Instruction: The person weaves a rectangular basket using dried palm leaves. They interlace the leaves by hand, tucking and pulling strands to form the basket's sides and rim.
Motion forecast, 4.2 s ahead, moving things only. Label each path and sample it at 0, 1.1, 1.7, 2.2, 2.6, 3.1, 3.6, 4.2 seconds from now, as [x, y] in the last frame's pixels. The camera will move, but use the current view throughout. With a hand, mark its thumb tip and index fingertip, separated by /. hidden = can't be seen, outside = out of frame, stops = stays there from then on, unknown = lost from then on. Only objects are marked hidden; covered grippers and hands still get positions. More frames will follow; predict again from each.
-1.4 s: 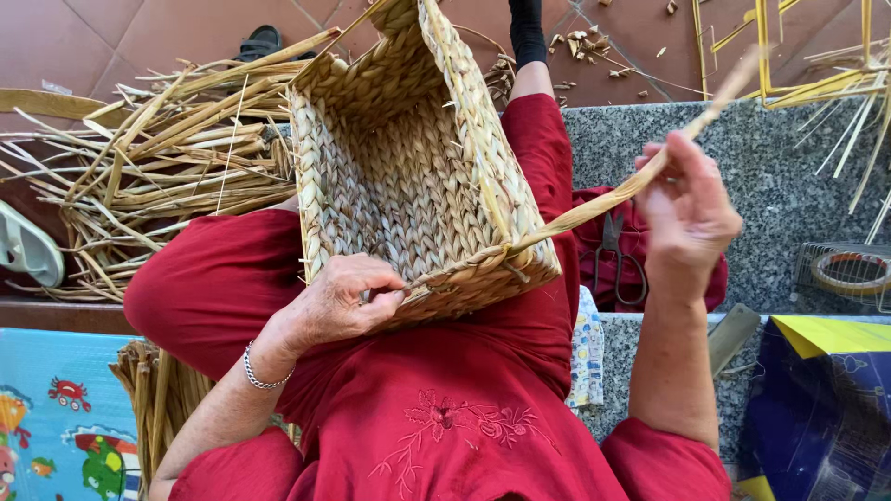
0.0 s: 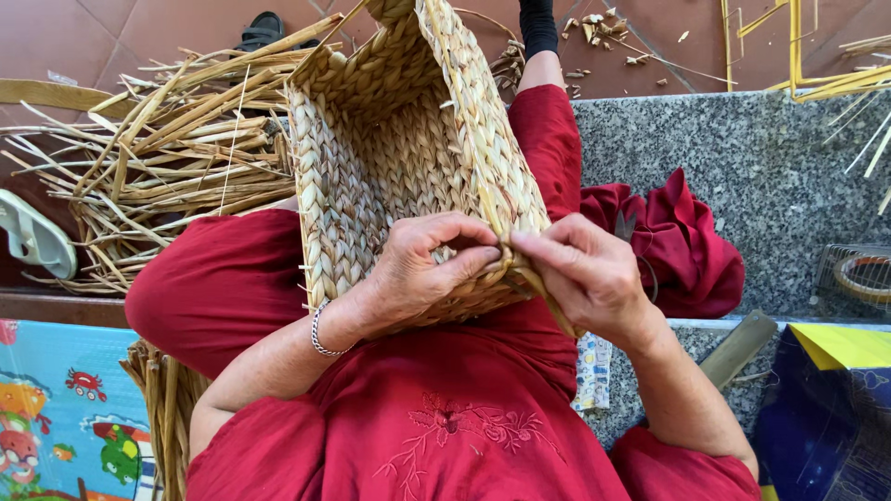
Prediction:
woven rectangular basket: [411, 164] [410, 165] [407, 164] [408, 174] [413, 171] [409, 171] [418, 166] [462, 124]
short tan palm leaf strand: [540, 285] [539, 272] [561, 271] [504, 237] [475, 229] [451, 182] [482, 170] [520, 50]
left hand: [489, 253]/[490, 239] [491, 255]/[495, 245] [487, 244]/[483, 238] [417, 231]/[405, 228] [410, 221]/[393, 220] [365, 142]/[354, 132] [519, 241]/[515, 245] [400, 193]/[421, 191]
right hand: [536, 256]/[519, 234] [526, 242]/[526, 230] [535, 248]/[527, 222] [537, 279]/[531, 234] [523, 302]/[516, 244] [530, 262]/[532, 236] [531, 261]/[528, 218] [636, 50]/[603, 45]

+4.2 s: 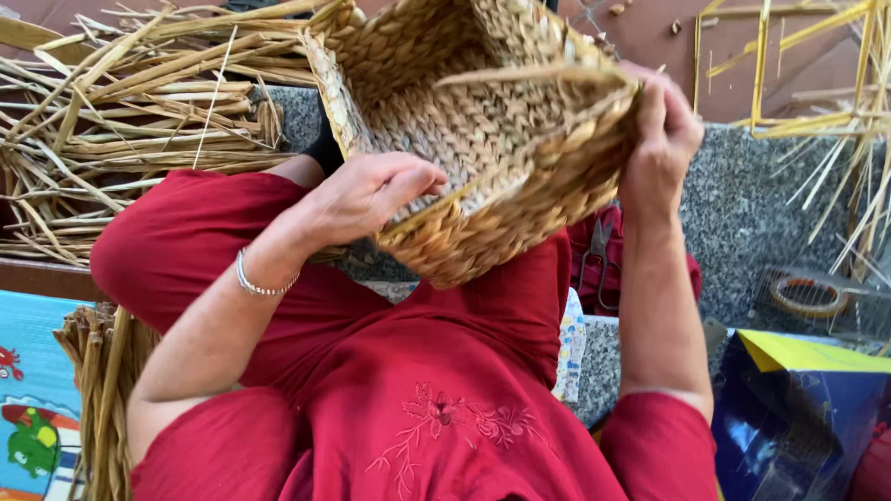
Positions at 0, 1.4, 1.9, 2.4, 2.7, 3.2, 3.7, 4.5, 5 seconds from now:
woven rectangular basket: [466, 132] [529, 114] [516, 115] [495, 117] stops
short tan palm leaf strand: [529, 74] [597, 83] [592, 78] [584, 68] stops
long dried palm leaf strand: hidden outside [97, 430] [45, 454] outside [4, 289] [50, 278] [135, 250] [215, 224]
left hand: [429, 175]/[445, 178] [271, 304]/[266, 293] [155, 337]/[138, 340] [176, 251]/[177, 250] [233, 198]/[198, 186] [424, 170]/[416, 119] [479, 169]/[474, 156] [445, 103]/[439, 102] [490, 140]/[507, 110]
right hand: [655, 80]/[624, 73] [687, 104]/[683, 92] unknown

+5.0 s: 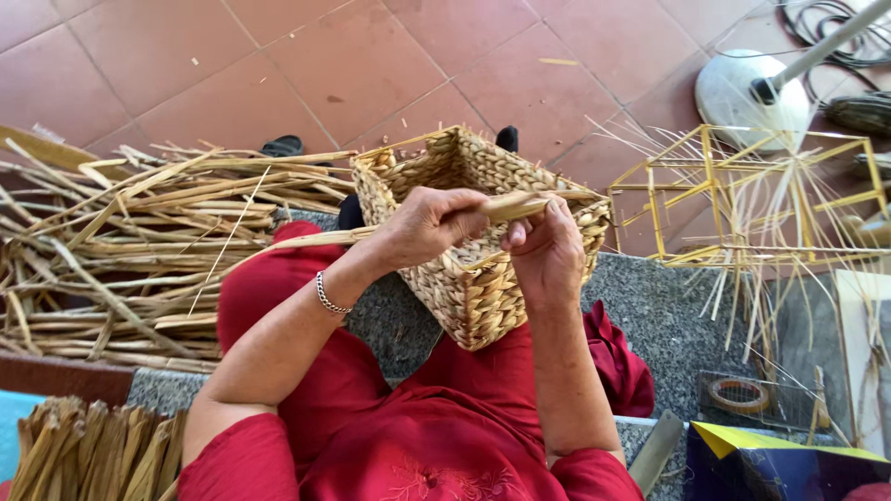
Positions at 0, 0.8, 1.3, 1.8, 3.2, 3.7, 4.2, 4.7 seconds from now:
woven rectangular basket: [476, 231] [476, 231] [476, 231] [476, 231] [476, 231] [476, 231] [472, 216] [473, 210]
short tan palm leaf strand: [571, 193] [571, 193] [571, 193] [571, 193] [571, 193] [571, 193] [557, 180] [548, 180]
long dried palm leaf strand: [327, 238] [498, 311] [548, 312] [560, 350] [607, 317] [658, 329] [654, 313] [648, 272]
thin pale palm leaf strip: hidden [587, 219] [705, 251] [670, 348] [703, 353] [727, 346] stops
left hand: [487, 220]/[496, 204] [565, 258]/[578, 263] [521, 332]/[532, 336] [461, 373]/[470, 378] [493, 353]/[505, 339] [536, 233]/[539, 230] [546, 211]/[550, 209] [552, 210]/[548, 218]
right hand: [558, 206]/[544, 202] [646, 142]/[631, 162] [790, 185]/[776, 194] [624, 236]/[624, 238] [624, 345]/[647, 301] [578, 290]/[580, 281] [577, 234]/[576, 232] [568, 223]/[566, 233]

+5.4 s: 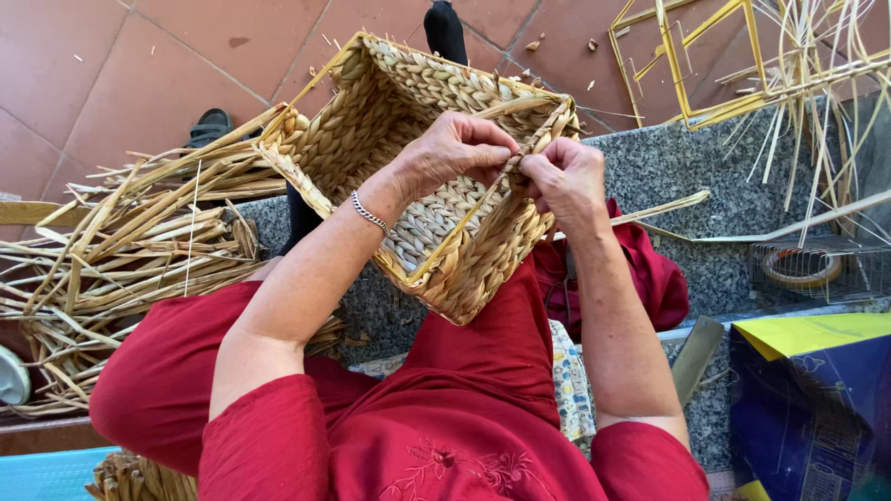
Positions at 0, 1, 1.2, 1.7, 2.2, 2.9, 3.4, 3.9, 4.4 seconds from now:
woven rectangular basket: [422, 170] [425, 172] [425, 172] [427, 175] [433, 169] [430, 171] [432, 174] [438, 169] [444, 169]
short tan palm leaf strand: [501, 109] [494, 111] [491, 110] [479, 115] [484, 115] [483, 109] [480, 118] [486, 112] [490, 111]
long dried palm leaf strand: [620, 220] [595, 256] [600, 221] [592, 245] [585, 294] [401, 283] [501, 260] [278, 99] [396, 177]
left hand: [504, 150]/[513, 150] [468, 149]/[475, 154] [484, 160]/[493, 157] [515, 164]/[505, 159] [510, 172]/[502, 172] [485, 157]/[494, 172] [433, 228]/[423, 232] [228, 73]/[292, 96] [539, 168]/[509, 164]
right hand: [524, 156]/[531, 169] [552, 188]/[561, 177] [580, 200]/[589, 194] [590, 245]/[588, 239] [579, 291]/[586, 289] [493, 268]/[480, 268] [496, 196]/[481, 197] [516, 195]/[506, 208] [542, 197]/[539, 218]

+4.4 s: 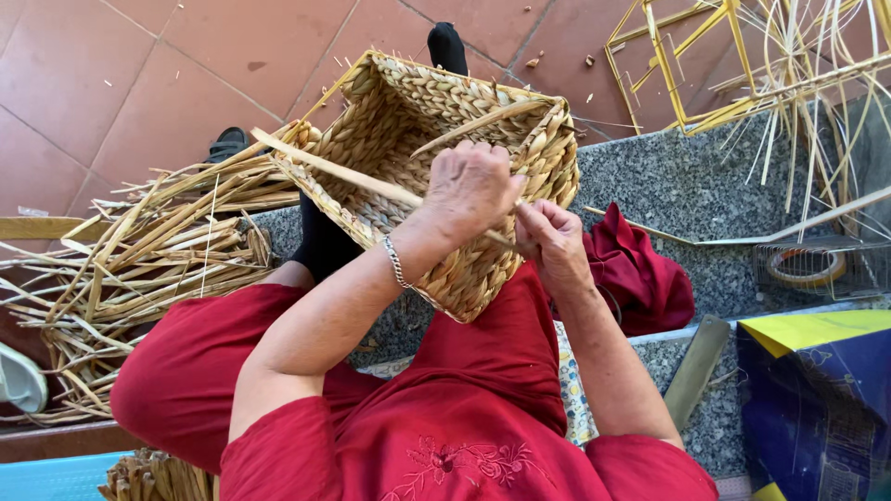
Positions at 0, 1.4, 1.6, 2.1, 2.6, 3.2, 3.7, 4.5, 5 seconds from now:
woven rectangular basket: [432, 178] [415, 187] [417, 180] [420, 184] [424, 179] [415, 184] stops
long dried palm leaf strand: [383, 188] [525, 129] [417, 85] [451, 127] [474, 135] [472, 169] [630, 277] [423, 100] [437, 114]
left hand: [522, 175]/[493, 172] [480, 171]/[474, 183] [455, 180]/[456, 201] [466, 201]/[435, 223] [480, 210]/[478, 193] [482, 193]/[475, 187] [481, 208]/[472, 189] [470, 199]/[451, 218] [502, 194]/[482, 179]
right hand: [527, 203]/[525, 224] [774, 115]/[791, 68] [572, 170]/[562, 167] [487, 207]/[476, 214] [501, 219]/[506, 235] [508, 275]/[521, 275] [696, 365]/[710, 341] [490, 207]/[480, 197] [493, 230]/[502, 236]

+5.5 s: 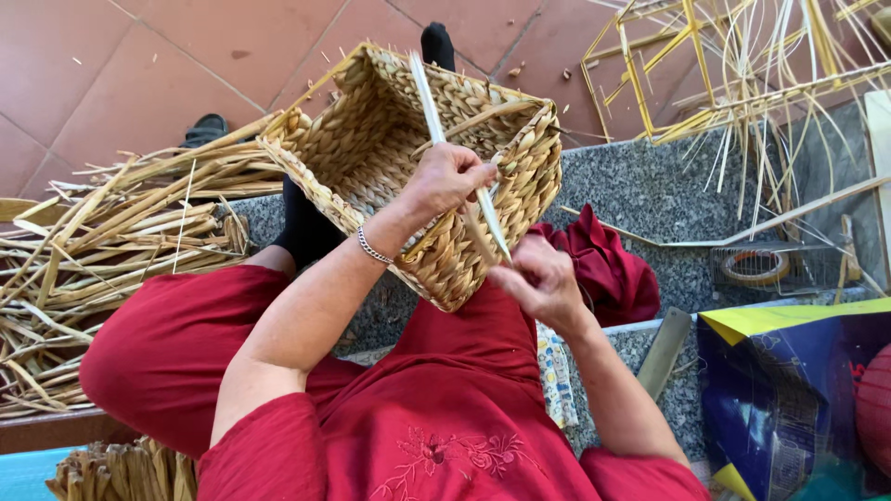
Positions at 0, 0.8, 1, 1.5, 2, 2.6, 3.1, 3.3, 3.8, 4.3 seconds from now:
long dried palm leaf strand: [466, 181] [564, 139] [418, 119] [372, 109] [386, 138] [492, 228] [598, 254] [522, 176] [369, 112] [387, 120]
left hand: [494, 165]/[486, 178] [490, 204]/[488, 143] [469, 166]/[470, 153] [467, 194]/[449, 196] [474, 222]/[466, 200] [471, 188]/[464, 184] [481, 207]/[484, 158] [490, 202]/[494, 154] [450, 188]/[446, 191] [495, 175]/[471, 170]
right hand: [489, 270]/[509, 272] [624, 150]/[614, 133] [431, 67]/[394, 32] [488, 196]/[472, 192] [482, 217]/[485, 222] [495, 262]/[506, 267] [669, 295]/[670, 280] [551, 189]/[527, 174] [486, 177]/[486, 173] [488, 210]/[491, 211]

